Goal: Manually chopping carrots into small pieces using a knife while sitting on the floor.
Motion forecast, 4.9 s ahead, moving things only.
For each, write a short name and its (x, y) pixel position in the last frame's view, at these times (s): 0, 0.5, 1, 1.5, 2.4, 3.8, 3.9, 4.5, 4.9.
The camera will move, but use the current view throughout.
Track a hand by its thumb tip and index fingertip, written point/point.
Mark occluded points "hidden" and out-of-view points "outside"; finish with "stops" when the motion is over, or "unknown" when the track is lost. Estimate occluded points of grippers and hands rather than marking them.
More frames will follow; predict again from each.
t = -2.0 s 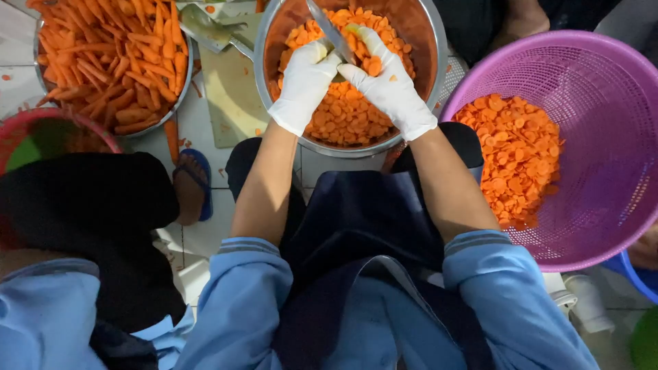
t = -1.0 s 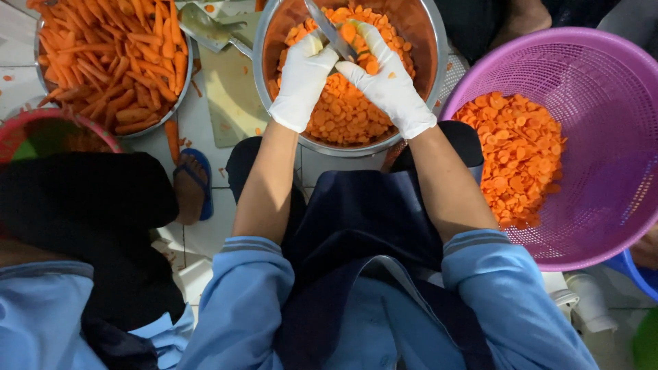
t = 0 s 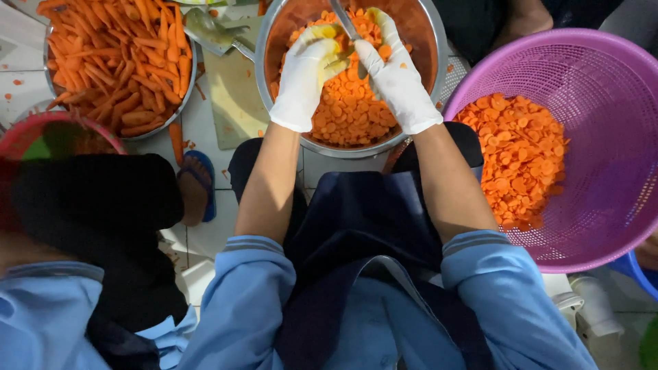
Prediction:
kitchen knife with pale handle: (349, 25) (343, 60) (349, 74) (367, 36) (339, 43) (338, 49) (339, 49) (339, 46) (348, 29)
small carrot piece: (337, 41) (330, 62) (320, 62) (328, 38) (346, 37) (349, 42) (350, 43) (353, 43) (348, 48)
left hand: (326, 45)/(331, 32) (326, 41)/(334, 42) (316, 36)/(322, 36) (312, 27)/(329, 18) (327, 46)/(332, 27) (338, 57)/(342, 50) (338, 58)/(343, 47) (340, 61)/(341, 42) (346, 67)/(344, 42)
right hand: (360, 48)/(375, 14) (362, 41)/(389, 15) (375, 40)/(382, 12) (363, 52)/(359, 9) (342, 74)/(352, 25) (341, 80)/(355, 30) (342, 79)/(356, 30) (345, 76)/(361, 34) (350, 62)/(359, 33)

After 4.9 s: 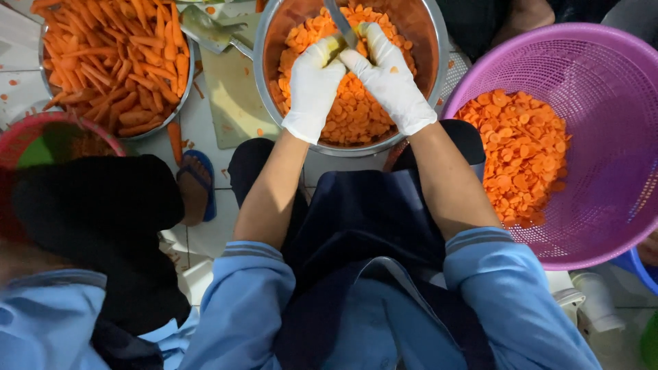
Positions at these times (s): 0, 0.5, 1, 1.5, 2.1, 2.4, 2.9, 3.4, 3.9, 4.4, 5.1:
kitchen knife with pale handle: (343, 26) (330, 47) (328, 51) (330, 44) (328, 52) (327, 55) (328, 57) (327, 54) (341, 27) (368, 71) (371, 71)
left hand: (342, 64)/(339, 39) (331, 54)/(334, 35) (332, 56)/(335, 40) (335, 59)/(338, 47) (332, 59)/(338, 44) (333, 59)/(338, 47) (331, 61)/(337, 52) (334, 63)/(340, 56) (346, 60)/(345, 41) (339, 49)/(344, 33) (339, 48)/(343, 31)
right hand: (346, 60)/(355, 30) (337, 80)/(349, 25) (338, 85)/(350, 26) (342, 77)/(360, 31) (338, 84)/(351, 27) (337, 84)/(357, 33) (338, 85)/(355, 39) (338, 81)/(352, 47) (345, 58)/(347, 33) (366, 37)/(339, 51) (373, 34)/(343, 41)

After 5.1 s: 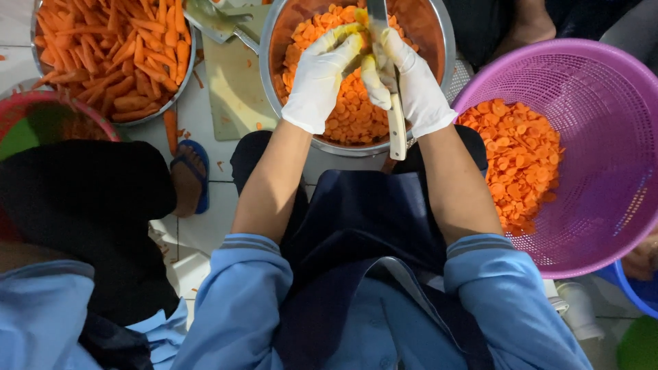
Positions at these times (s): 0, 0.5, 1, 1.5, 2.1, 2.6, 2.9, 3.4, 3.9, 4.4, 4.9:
kitchen knife with pale handle: (387, 70) (382, 70) (380, 70) (350, 33) (345, 35) (345, 34) (342, 33) (349, 31) (347, 35) (380, 83) (371, 83)
small carrot piece: (364, 37) (363, 40) (365, 43) (361, 43) (360, 45) (359, 44) (356, 43) (359, 48) (356, 47) stops
left hand: (353, 45)/(358, 29) (351, 45)/(354, 28) (354, 49)/(360, 32) (348, 58)/(350, 36) (352, 58)/(350, 41) (349, 53)/(349, 38) (345, 55)/(347, 38) (347, 65)/(352, 47) (349, 59)/(349, 39) (348, 52)/(350, 41) (346, 54)/(351, 40)
right hand: (393, 33)/(360, 38) (388, 38)/(356, 46) (381, 42)/(358, 40) (353, 67)/(366, 29) (353, 69)/(361, 39) (352, 68)/(360, 34) (351, 69)/(366, 33) (352, 60)/(362, 46) (354, 49)/(367, 11) (371, 28)/(348, 46) (351, 43)/(345, 41)

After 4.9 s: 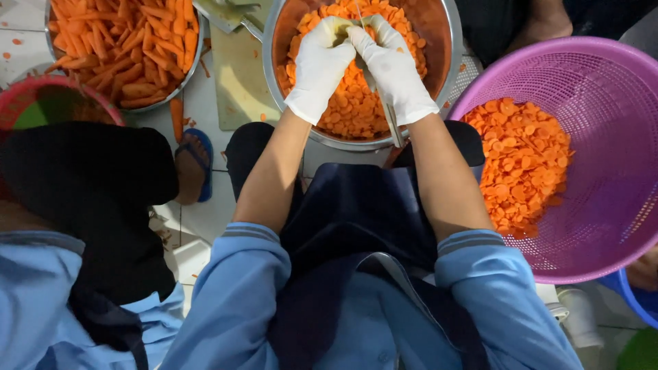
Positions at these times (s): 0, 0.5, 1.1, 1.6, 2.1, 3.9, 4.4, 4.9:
kitchen knife with pale handle: (374, 74) (393, 78) (383, 62) (393, 67) (357, 36) hidden hidden (398, 58)
handful of peeled carrots: hidden hidden hidden hidden hidden (168, 51) (168, 37) (168, 41)
left hand: (349, 45)/(355, 31) (346, 35)/(350, 23) (319, 49)/(319, 35) (286, 43)/(286, 39) (198, 96)/(195, 90) (143, 35)/(135, 25) (180, 45)/(168, 43) (178, 52)/(168, 45)
right hand: (355, 33)/(349, 31) (375, 19)/(369, 8) (370, 55)/(385, 20) (405, 6)/(382, 13) (356, 25)/(341, 24) unknown

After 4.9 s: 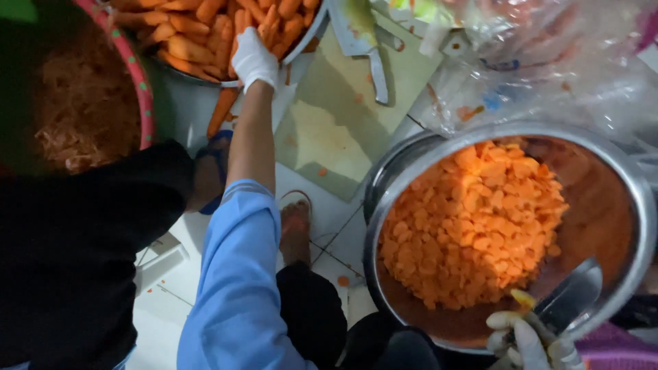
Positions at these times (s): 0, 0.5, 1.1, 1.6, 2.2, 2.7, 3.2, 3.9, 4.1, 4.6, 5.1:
kitchen knife with pale handle: (560, 306) outside outside outside outside outside outside outside outside outside outside
handful of peeled carrots: (257, 27) (386, 129) outside stops
whole peeled carrot: hidden hidden hidden (176, 9) (238, 87) outside outside outside outside outside outside
left hand: (263, 51)/(256, 37) (386, 90)/(395, 78) (340, 92)/(337, 79) (181, 33)/outside (240, 102)/(232, 70) outside outside outside outside outside outside
right hand: (521, 329)/(517, 301) (629, 328)/(643, 294) outside outside outside outside outside outside outside outside outside

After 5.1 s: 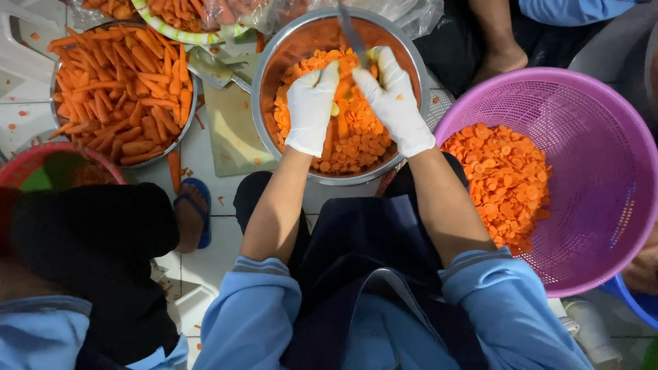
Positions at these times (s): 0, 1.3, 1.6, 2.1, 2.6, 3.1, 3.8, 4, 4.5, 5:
kitchen knife with pale handle: (355, 43) (359, 42) (341, 66) (340, 67) (350, 48) (330, 76) (337, 69) (339, 64) (345, 58) (336, 69)
left hand: (333, 69)/(339, 88) (334, 68)/(340, 83) (325, 62)/(331, 76) (325, 62)/(332, 74) (339, 70)/(345, 82) (334, 64)/(340, 79) (330, 67)/(340, 75) (333, 68)/(341, 78) (333, 75)/(344, 71) (331, 70)/(342, 77)
right hand: (356, 77)/(362, 59) (360, 74)/(360, 67) (345, 97)/(352, 55) (346, 98)/(358, 60) (353, 84)/(357, 72) (339, 105)/(351, 66) (345, 99)/(352, 77) (345, 97)/(351, 81) (349, 92)/(351, 78) (344, 100)/(353, 70)

